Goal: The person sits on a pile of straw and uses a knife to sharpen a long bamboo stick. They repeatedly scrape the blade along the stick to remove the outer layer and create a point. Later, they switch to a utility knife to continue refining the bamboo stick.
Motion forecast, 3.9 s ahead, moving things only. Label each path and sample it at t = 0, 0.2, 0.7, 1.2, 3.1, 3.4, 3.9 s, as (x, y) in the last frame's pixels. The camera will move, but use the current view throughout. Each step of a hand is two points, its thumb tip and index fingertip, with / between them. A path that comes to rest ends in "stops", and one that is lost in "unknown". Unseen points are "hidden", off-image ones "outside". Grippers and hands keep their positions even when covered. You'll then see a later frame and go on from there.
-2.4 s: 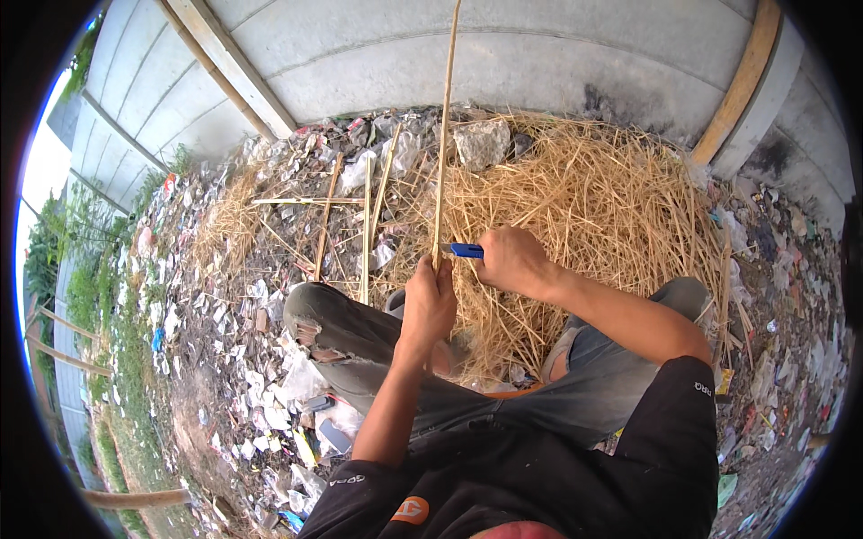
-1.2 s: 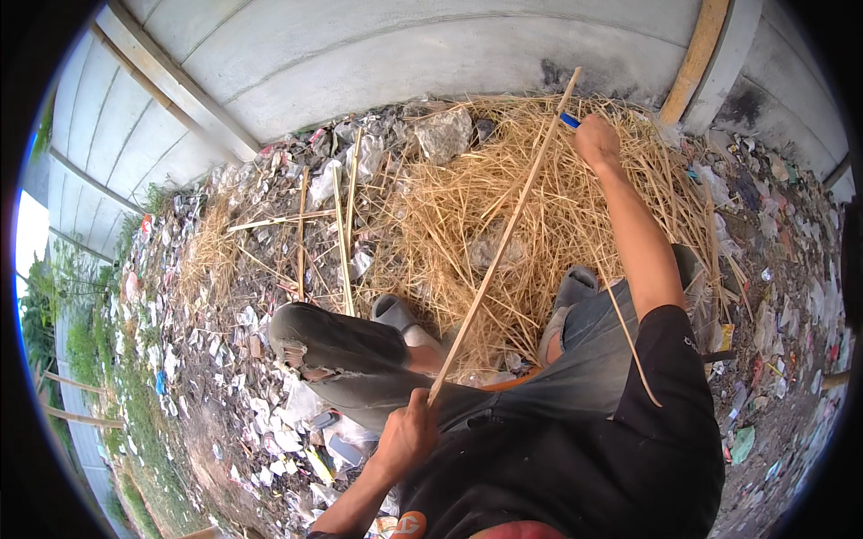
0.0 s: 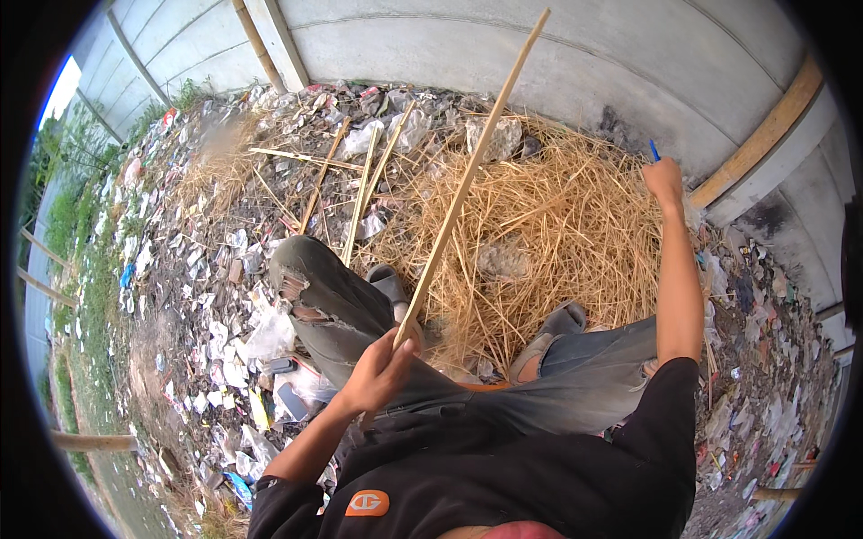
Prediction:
long bamboo stick: (456, 205) (447, 180) (473, 187) (502, 241) (491, 182) (487, 185) (477, 190)
blue utility knife: (655, 155) (565, 155) (482, 239) (543, 171) (489, 230) stops
left hand: (413, 343)/(414, 350) (436, 278)/(441, 292) (470, 263)/(470, 282) (484, 321)/(478, 334) (470, 251)/(454, 250) (471, 247)/(460, 245) (472, 255)/(464, 257)
right hand: (649, 172)/(654, 177) (567, 176)/(567, 178) (500, 243)/(506, 251) (556, 183)/(558, 189) (504, 242)/(511, 246) (503, 251)/(511, 256) (512, 224)/(519, 232)

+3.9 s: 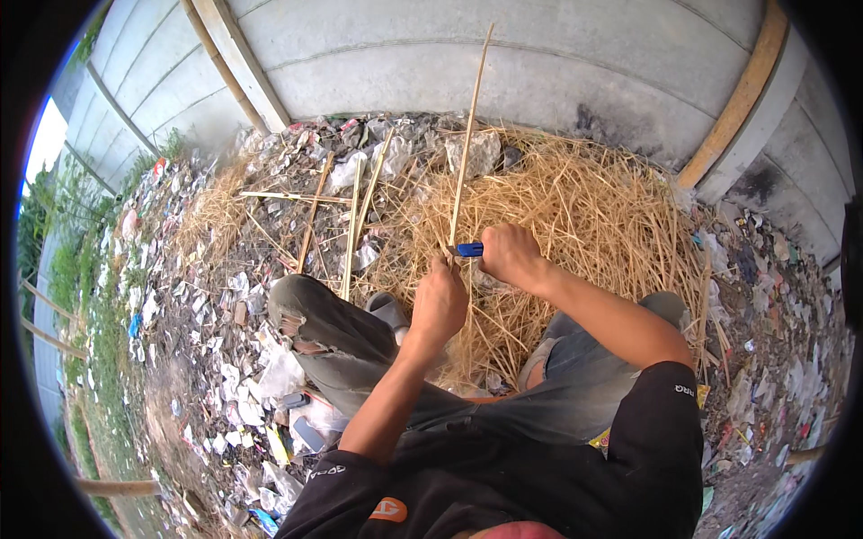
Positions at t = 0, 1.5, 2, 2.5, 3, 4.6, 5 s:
long bamboo stick: (456, 209) (452, 202) (463, 219) (493, 277) (418, 237) (474, 272) (444, 267)
blue utility knife: (473, 249) (469, 264) (479, 230) (586, 172) (636, 146) (589, 144) (492, 234)
left hand: (459, 272)/(452, 275) (437, 299)/(430, 311) (453, 310)/(441, 311) (398, 417)/(392, 405) (335, 427)/(333, 426) (426, 348)/(436, 363) (446, 282)/(455, 293)
right hand: (497, 237)/(505, 244) (486, 267)/(495, 276) (500, 226)/(503, 235) (600, 177)/(601, 185) (627, 148)/(636, 169) (567, 118)/(556, 138) (497, 242)/(508, 246)

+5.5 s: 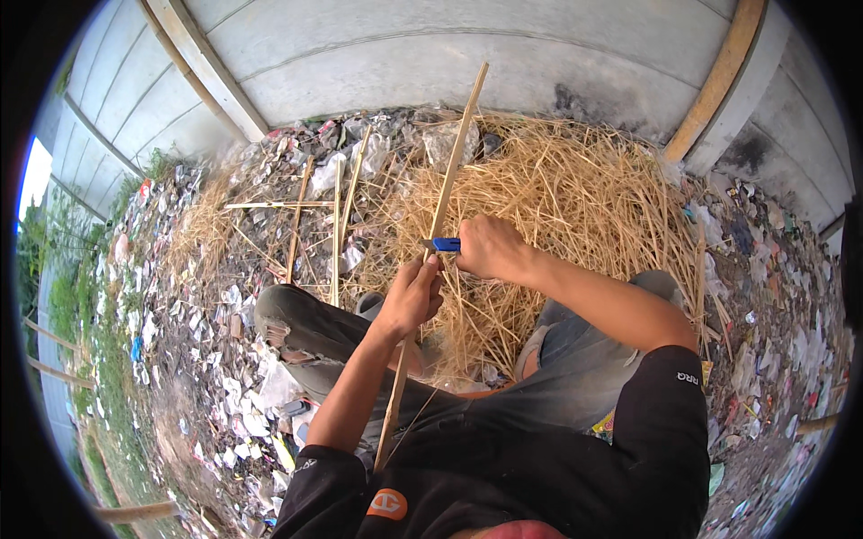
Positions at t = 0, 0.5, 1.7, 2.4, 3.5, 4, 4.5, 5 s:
long bamboo stick: (426, 263) (448, 281) (435, 277) (420, 278) (422, 287) (411, 287) (424, 294) (420, 291)
blue utility knife: (450, 244) (523, 150) (544, 129) (452, 221) (461, 214) (523, 138) (473, 174) (486, 185)
left hand: (434, 257)/(441, 272) (443, 314)/(443, 317) (388, 368)/(405, 367) (417, 280)/(428, 266) (427, 297)/(422, 271) (401, 299)/(412, 285) (418, 303)/(439, 295) (403, 309)/(427, 297)
right hand: (465, 248)/(479, 249) (529, 162)/(536, 171) (514, 110)/(528, 132) (474, 236)/(482, 238) (484, 208)/(491, 213) (532, 161)/(536, 169) (497, 186)/(503, 190) (501, 198)/(507, 204)

